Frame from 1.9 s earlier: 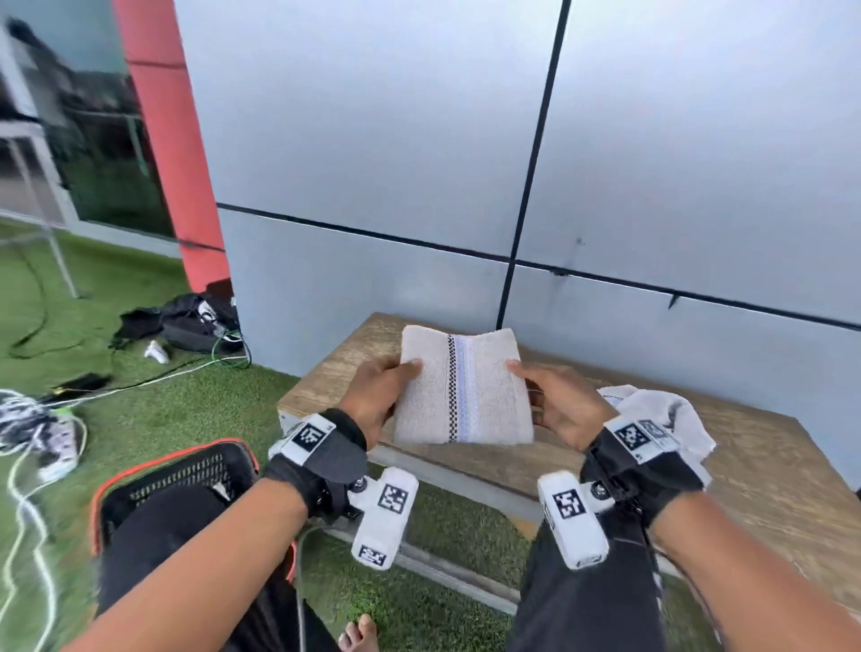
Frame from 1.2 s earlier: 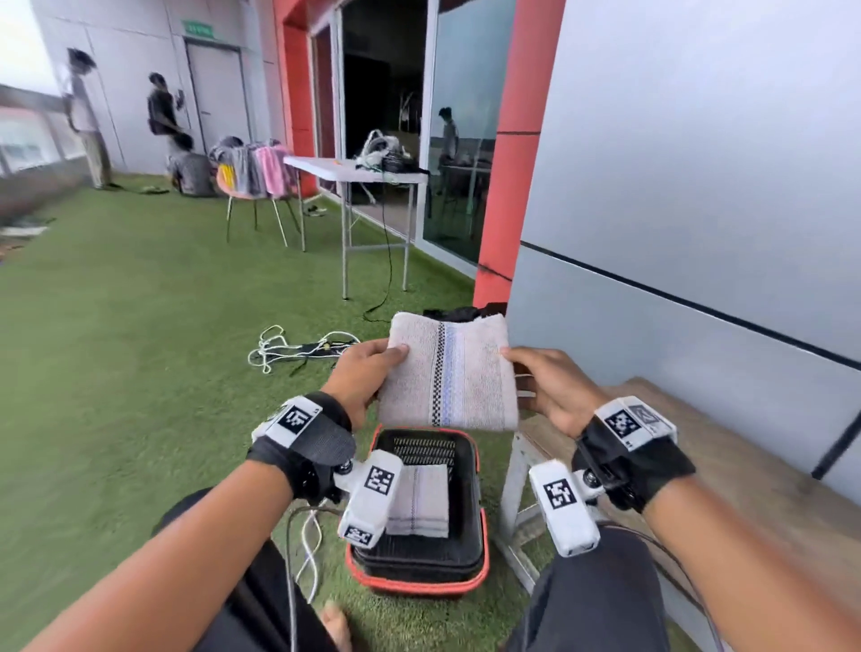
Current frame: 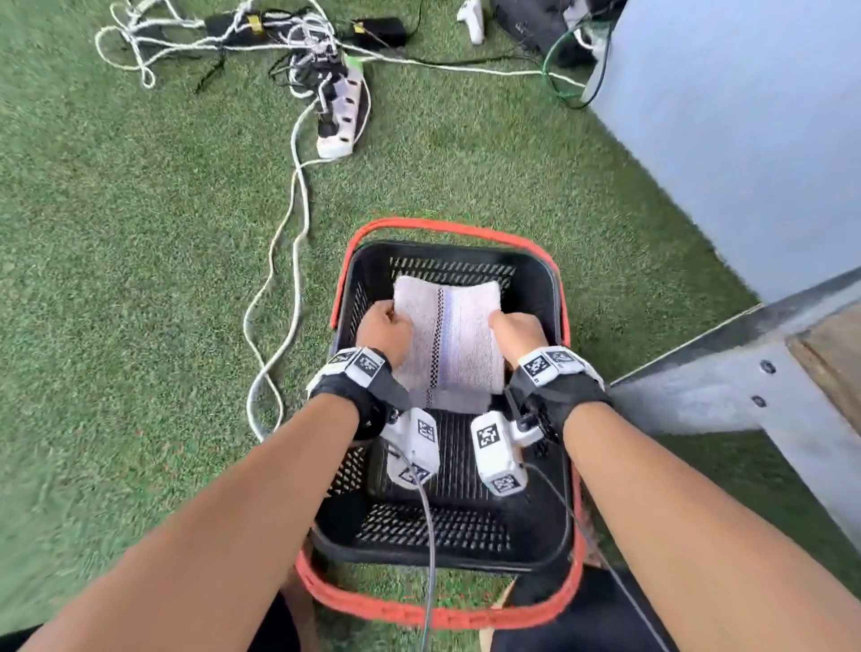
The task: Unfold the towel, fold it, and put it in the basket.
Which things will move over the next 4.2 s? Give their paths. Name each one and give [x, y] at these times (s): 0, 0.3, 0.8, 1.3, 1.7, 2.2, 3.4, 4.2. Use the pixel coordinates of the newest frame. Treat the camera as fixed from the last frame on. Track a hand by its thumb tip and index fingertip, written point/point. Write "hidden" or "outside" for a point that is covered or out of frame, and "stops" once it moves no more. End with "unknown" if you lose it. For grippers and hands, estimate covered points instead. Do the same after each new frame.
left hand: [399, 323]/[409, 326] [396, 323]/[393, 310] [408, 324]/[395, 291] [422, 331]/[411, 301] [419, 353]/[407, 341] [630, 477]/[548, 434] unknown
right hand: [491, 320]/[494, 338] [485, 321]/[487, 333] [454, 331]/[467, 296] [451, 340]/[476, 308] [455, 355]/[463, 342] [739, 477]/[730, 455] unknown

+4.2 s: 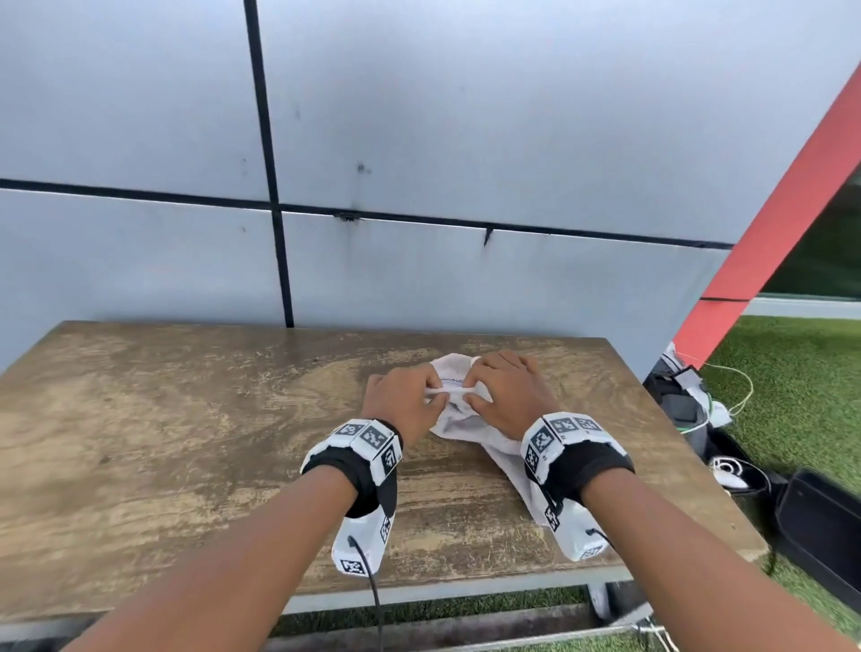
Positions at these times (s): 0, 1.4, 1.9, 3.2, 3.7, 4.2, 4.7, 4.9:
light grey striped towel: [468, 410] [444, 393] [482, 323] [346, 380] [347, 343] [340, 510] [349, 490] [352, 466]
left hand: [446, 391]/[437, 394] [190, 142]/[201, 154] unknown
right hand: [466, 394]/[464, 384] [609, 298]/[615, 303] unknown

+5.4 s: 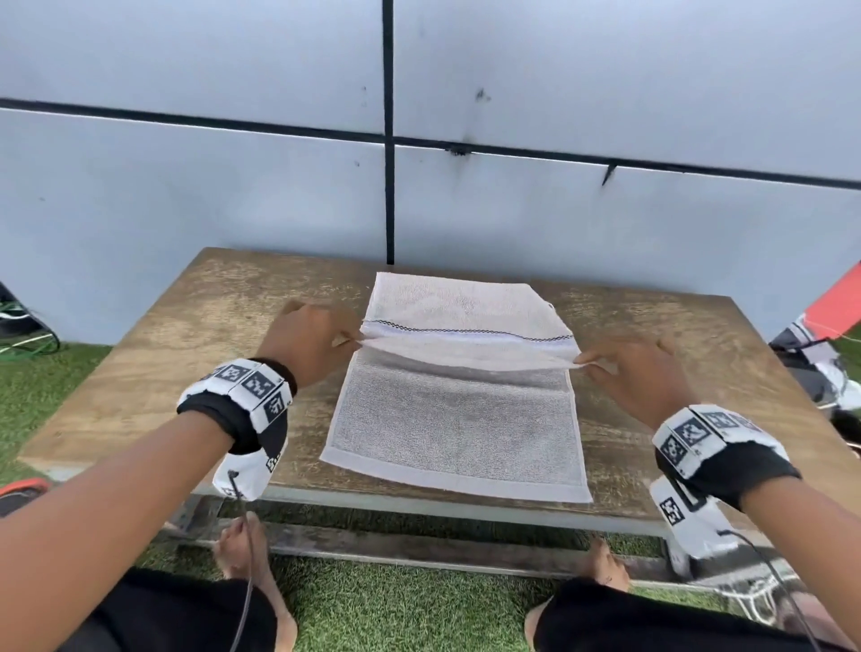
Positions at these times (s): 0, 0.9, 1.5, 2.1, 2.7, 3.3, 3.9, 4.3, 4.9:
light grey striped towel: [461, 383] [458, 401] [459, 405] [482, 432] [485, 506] [449, 400] [442, 386] [442, 389] [440, 405]
left hand: [359, 339]/[361, 337] [332, 473]/[341, 452] [330, 457]/[331, 438] [262, 180]/[268, 175] [183, 363]/[231, 344] [327, 255]/[325, 254] [318, 391]/[323, 386] [317, 425]/[326, 416] [328, 496]/[326, 443]
right hand: [587, 361]/[576, 362] [576, 506]/[564, 478] [613, 488]/[601, 472] [782, 279]/[779, 257] [800, 393]/[771, 399] [595, 287]/[596, 285] [576, 402]/[565, 394] [567, 441]/[558, 433] [556, 475]/[548, 438]

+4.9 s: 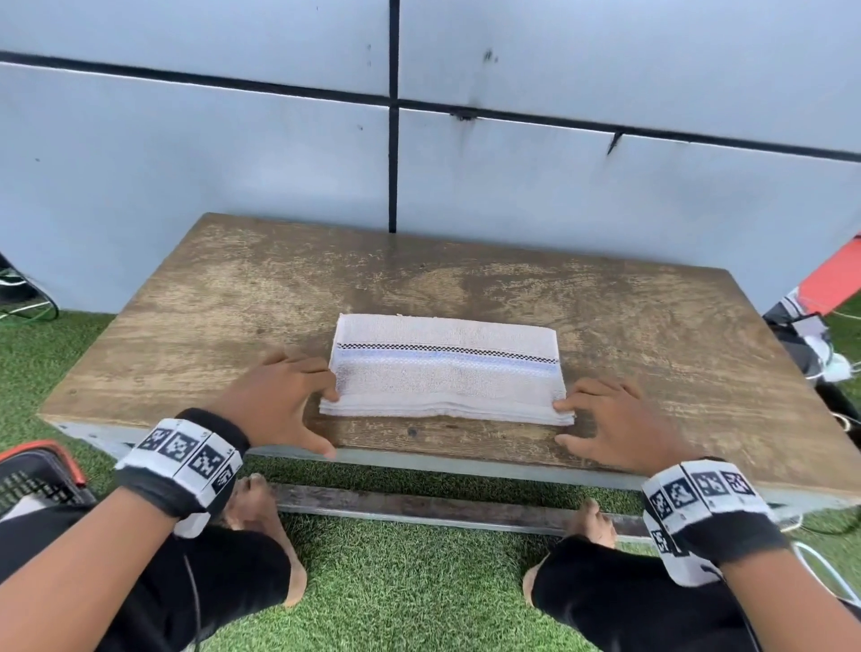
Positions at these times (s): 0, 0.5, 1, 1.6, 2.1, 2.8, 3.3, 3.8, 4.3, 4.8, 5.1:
light grey striped towel: [445, 368] [447, 402] [449, 457] [446, 415] [448, 412] [448, 412] [442, 406] [418, 382] [416, 380] [454, 386] [495, 385]
left hand: [339, 451]/[335, 403] [326, 447]/[321, 430] [317, 371]/[323, 375] [337, 335]/[341, 339] [453, 402]/[454, 366] [396, 390]/[373, 342] [430, 424]/[419, 374] [482, 453]/[493, 413] [516, 500]/[518, 466] [545, 471]/[549, 464] [531, 435]/[529, 423]
right hand: [555, 434]/[548, 401] [575, 469]/[566, 456] [599, 399]/[591, 412] [553, 364]/[558, 373] [466, 409]/[468, 383] [519, 395]/[533, 357] [520, 417]/[522, 402] [543, 358]/[539, 355] [534, 379]/[537, 386] [569, 384]/[570, 377] [622, 371]/[598, 354]

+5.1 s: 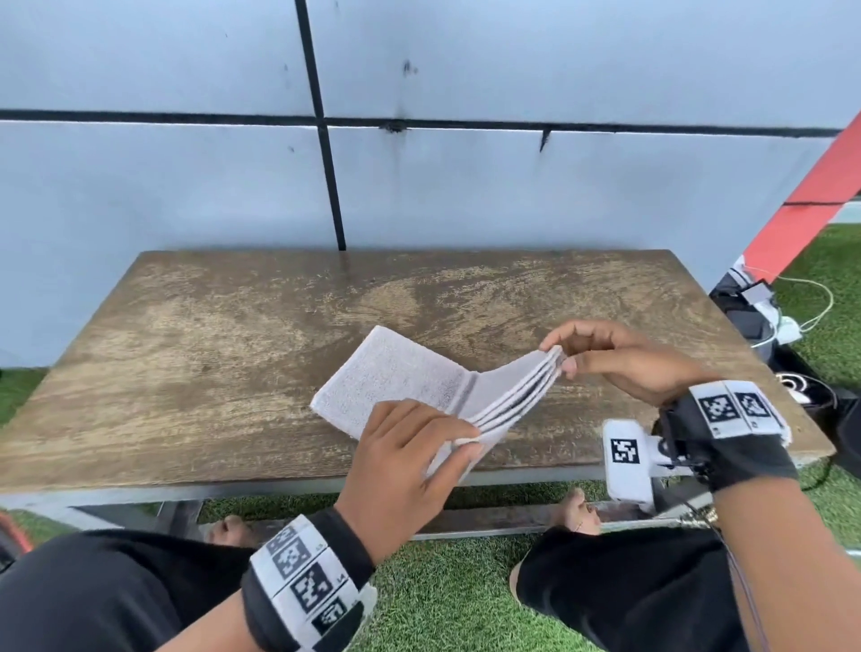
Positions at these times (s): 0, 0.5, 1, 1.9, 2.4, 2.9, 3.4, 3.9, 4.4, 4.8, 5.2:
light grey striped towel: [437, 397] [397, 402] [388, 393] [389, 396] [425, 441] stops
left hand: [475, 444]/[471, 433] [369, 420]/[364, 417] [315, 385]/[318, 377] [313, 379]/[319, 380] [360, 385]/[368, 389] [373, 381]/[372, 390] [383, 385]/[397, 362] [422, 430]/[412, 399] [388, 398]/[379, 361] [350, 397]/[335, 367] [368, 422]/[346, 451]
right hand: [558, 367]/[539, 352] [476, 338]/[463, 329] [388, 325]/[383, 325] [381, 330]/[377, 332] [460, 380]/[456, 373] [465, 380]/[466, 382] [458, 368]/[453, 370] [440, 401]/[449, 362] [448, 393]/[453, 353] [484, 369]/[489, 338] [470, 406]/[481, 429]

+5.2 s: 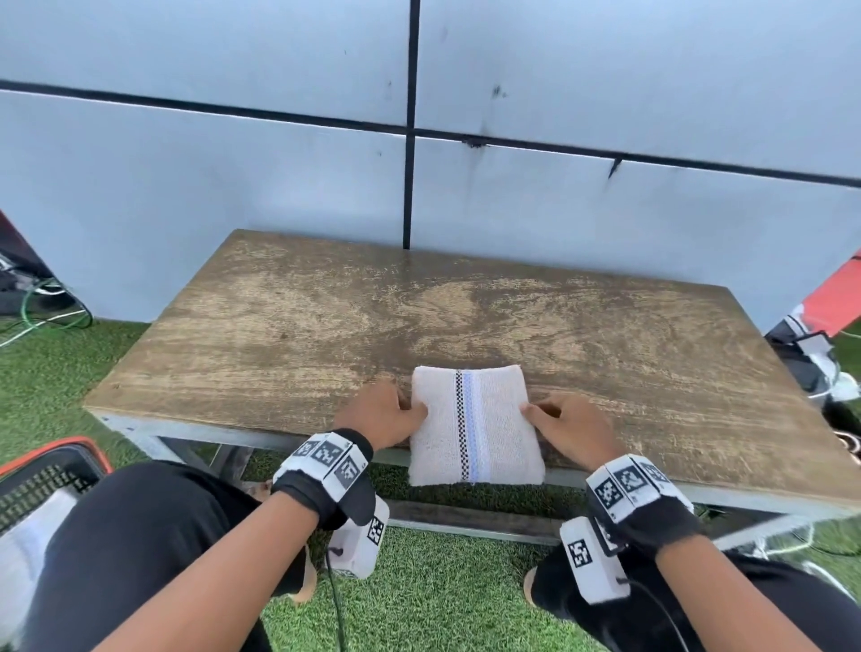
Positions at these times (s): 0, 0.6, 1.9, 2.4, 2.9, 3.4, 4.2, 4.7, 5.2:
light grey striped towel: [474, 425] [473, 424] [449, 401] outside outside [4, 617] [31, 555] [30, 558] [47, 553]
left hand: [425, 402]/[403, 424] [435, 397]/[427, 407] [333, 375]/[351, 375] outside outside outside outside outside [12, 556]/outside
right hand: [520, 402]/[527, 426] [517, 418]/[516, 414] [555, 341]/[527, 347] [78, 365]/[59, 382] outside [38, 557]/[54, 558] [60, 504]/[62, 511] [27, 534]/[28, 503] [43, 535]/[61, 493]

